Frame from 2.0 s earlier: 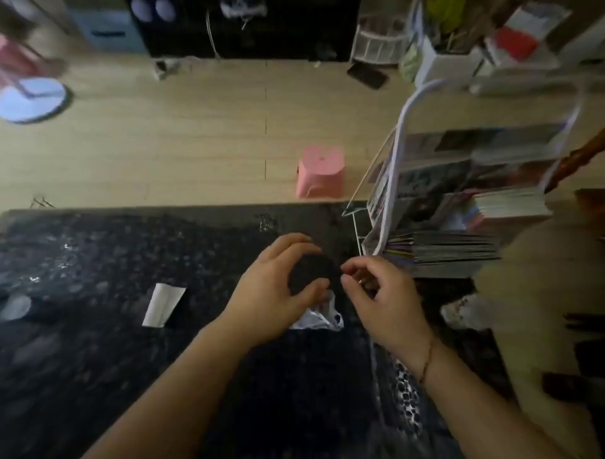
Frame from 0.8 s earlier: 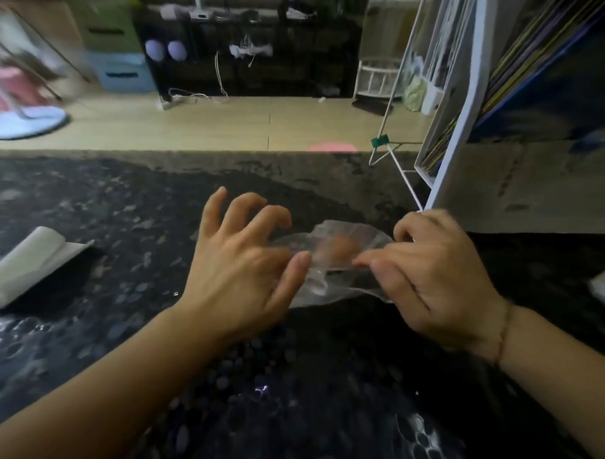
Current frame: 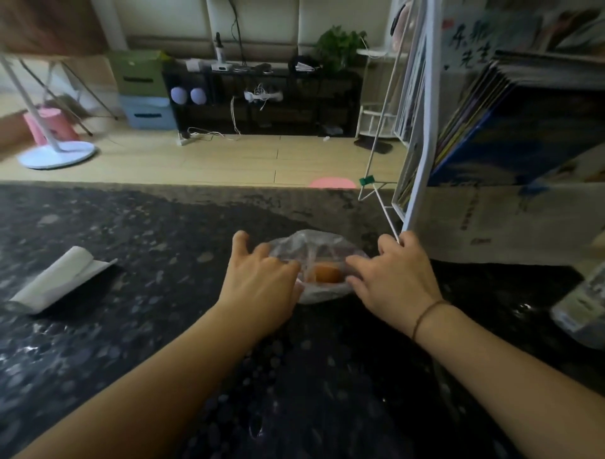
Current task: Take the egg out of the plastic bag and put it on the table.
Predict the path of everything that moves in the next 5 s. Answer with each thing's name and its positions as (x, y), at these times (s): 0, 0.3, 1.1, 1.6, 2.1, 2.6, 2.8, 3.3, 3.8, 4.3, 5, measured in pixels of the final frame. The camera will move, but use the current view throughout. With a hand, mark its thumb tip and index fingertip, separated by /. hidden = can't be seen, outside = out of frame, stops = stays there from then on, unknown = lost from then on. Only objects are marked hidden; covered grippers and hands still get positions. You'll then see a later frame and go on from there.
clear plastic bag: (317, 265) (310, 269) (299, 277) (273, 329) (265, 337) stops
white tissue roll: (54, 280) (54, 280) (54, 280) (54, 280) (54, 280) (105, 326) (119, 353) outside outside outside (277, 375)
white tissue sheet: hidden hidden hidden hidden hidden hidden hidden hidden (463, 443) outside outside
left hand: (307, 279)/(296, 272) (317, 299)/(303, 261) (301, 292)/(310, 278) (259, 347)/(271, 338) (27, 272)/(26, 253) (89, 335)/(75, 302) (107, 371)/(100, 331) outside/(348, 434) outside outside (292, 382)/(281, 349)
right hand: (345, 275)/(351, 263) (329, 285)/(334, 235) (315, 302)/(327, 272) (303, 366)/(303, 310) (161, 310)/(162, 287) (83, 351)/(98, 364) (66, 379)/(91, 393) outside outside outside/(437, 439) outside

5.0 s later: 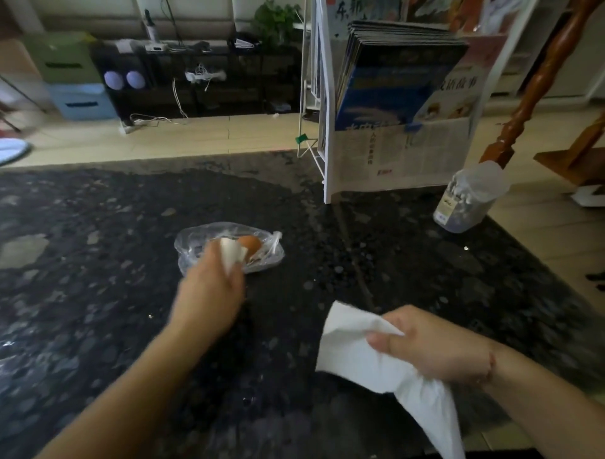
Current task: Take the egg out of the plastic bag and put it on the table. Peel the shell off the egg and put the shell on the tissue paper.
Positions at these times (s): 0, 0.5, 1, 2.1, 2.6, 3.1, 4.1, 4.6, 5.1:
brown egg: (249, 246) (249, 246) (249, 246) (243, 250) (318, 238) (338, 262) (335, 276) (324, 264) (322, 263)
white tissue roll: (231, 256) (168, 291) (148, 314) stops
white tissue sheet: (388, 367) (400, 323) (403, 324) (383, 335) stops
left hand: (242, 260)/(232, 243) (173, 313)/(164, 284) (376, 373)/(376, 344) (228, 260)/(227, 234) (225, 256)/(225, 227) (330, 261)/(331, 240) (329, 269)/(327, 260) (320, 269)/(321, 245) (322, 277)/(319, 250)
right hand: (360, 336)/(380, 355) (416, 312)/(418, 298) (465, 332)/(470, 311) (234, 261)/(232, 245) (309, 250)/(302, 221) (333, 270)/(333, 248) (336, 261)/(330, 264) (331, 272)/(325, 249) (334, 271)/(329, 252)

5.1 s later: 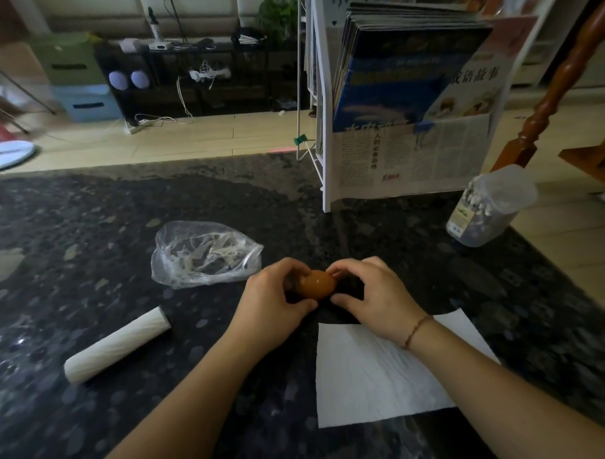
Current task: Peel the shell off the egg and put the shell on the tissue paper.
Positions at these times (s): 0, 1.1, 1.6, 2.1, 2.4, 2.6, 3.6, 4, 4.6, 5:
brown egg: (317, 285) (363, 289) (374, 313) (370, 324) (353, 318) (352, 322) (365, 353) (363, 353) (352, 334) (359, 336)
left hand: (316, 302)/(311, 272) (369, 315)/(368, 261) (383, 335)/(383, 281) (377, 331)/(379, 295) (341, 321)/(360, 290) (337, 318)/(362, 294) (370, 305)/(373, 353) (371, 312)/(373, 355) (346, 329)/(365, 319) (363, 328)/(376, 317)
right hand: (329, 295)/(324, 273) (405, 288)/(393, 277) (400, 305)/(391, 295) (399, 309)/(397, 313) (396, 334)/(390, 341) (389, 354)/(374, 347) (390, 344)/(382, 330) (385, 336)/(383, 339) (373, 361)/(374, 357) (383, 344)/(379, 335)

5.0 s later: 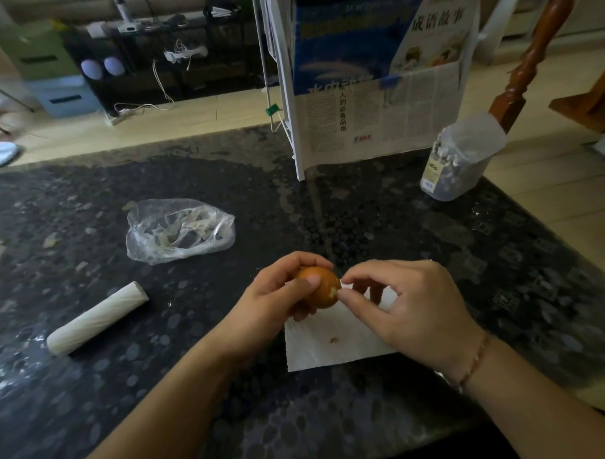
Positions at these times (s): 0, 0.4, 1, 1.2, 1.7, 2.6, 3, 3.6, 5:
brown egg: (318, 287) (319, 293) (321, 299) (320, 299) (319, 297) (324, 296) (328, 296) (339, 301) (340, 293)
left hand: (320, 278)/(334, 268) (330, 285)/(335, 276) (330, 318)/(326, 278) (331, 323)/(325, 276) (332, 323)/(325, 273) (333, 323)/(333, 272) (339, 319)/(335, 273) (345, 319)/(344, 273) (352, 313)/(359, 269)
right hand: (334, 289)/(335, 283) (344, 279)/(352, 291) (348, 294)/(347, 302) (346, 300)/(350, 303) (336, 292)/(333, 284) (358, 290)/(343, 283) (349, 288)/(336, 272) (361, 284)/(362, 290) (359, 286)/(355, 288)

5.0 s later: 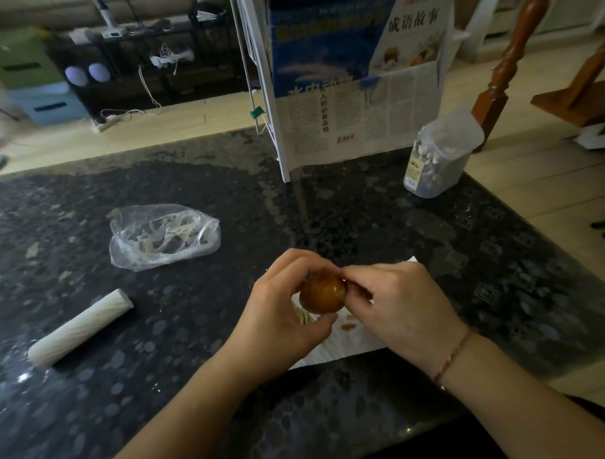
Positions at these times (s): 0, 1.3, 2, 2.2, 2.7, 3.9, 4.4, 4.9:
brown egg: (322, 292) (324, 275) (324, 285) (325, 288) (317, 285) (317, 285) (317, 289) (324, 294)
left hand: (335, 312)/(339, 268) (339, 307)/(332, 250) (339, 294)/(332, 264) (339, 297)/(332, 268) (330, 305)/(316, 265) (335, 312)/(324, 267) (336, 315)/(326, 273) (344, 316)/(343, 273)
right hand: (341, 285)/(337, 287) (340, 286)/(331, 251) (350, 284)/(337, 259) (347, 284)/(338, 264) (357, 284)/(341, 282) (343, 284)/(336, 281) (344, 281)/(344, 281) (347, 281)/(347, 286)

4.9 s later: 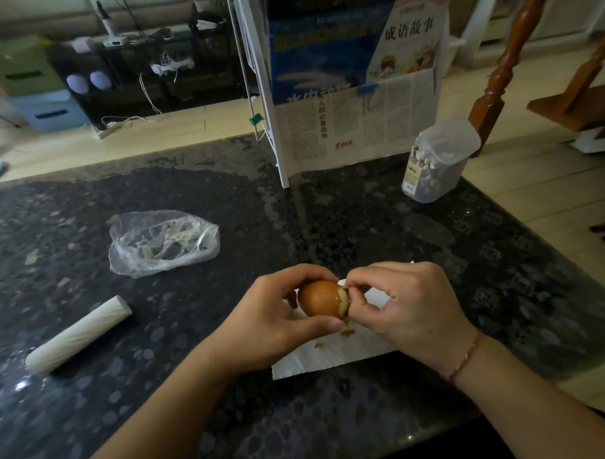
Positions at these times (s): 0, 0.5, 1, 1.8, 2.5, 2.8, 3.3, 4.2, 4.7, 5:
brown egg: (323, 300) (321, 297) (318, 291) (322, 298) (317, 291) (317, 288) (325, 293) (324, 281) (320, 281) (321, 286)
left hand: (344, 321)/(343, 278) (334, 323)/(326, 273) (334, 316)/(331, 268) (340, 324)/(336, 272) (337, 314)/(323, 265) (336, 310)/(322, 263) (338, 317)/(337, 267) (343, 306)/(329, 257) (342, 305)/(326, 254) (341, 310)/(329, 262)
right hand: (346, 287)/(346, 291) (353, 295)/(347, 295) (337, 285)/(337, 283) (344, 283)/(341, 287) (343, 299)/(353, 301) (343, 300)/(347, 297) (340, 287)/(336, 284) (340, 277)/(342, 282) (332, 282)/(339, 275) (333, 289)/(342, 292)

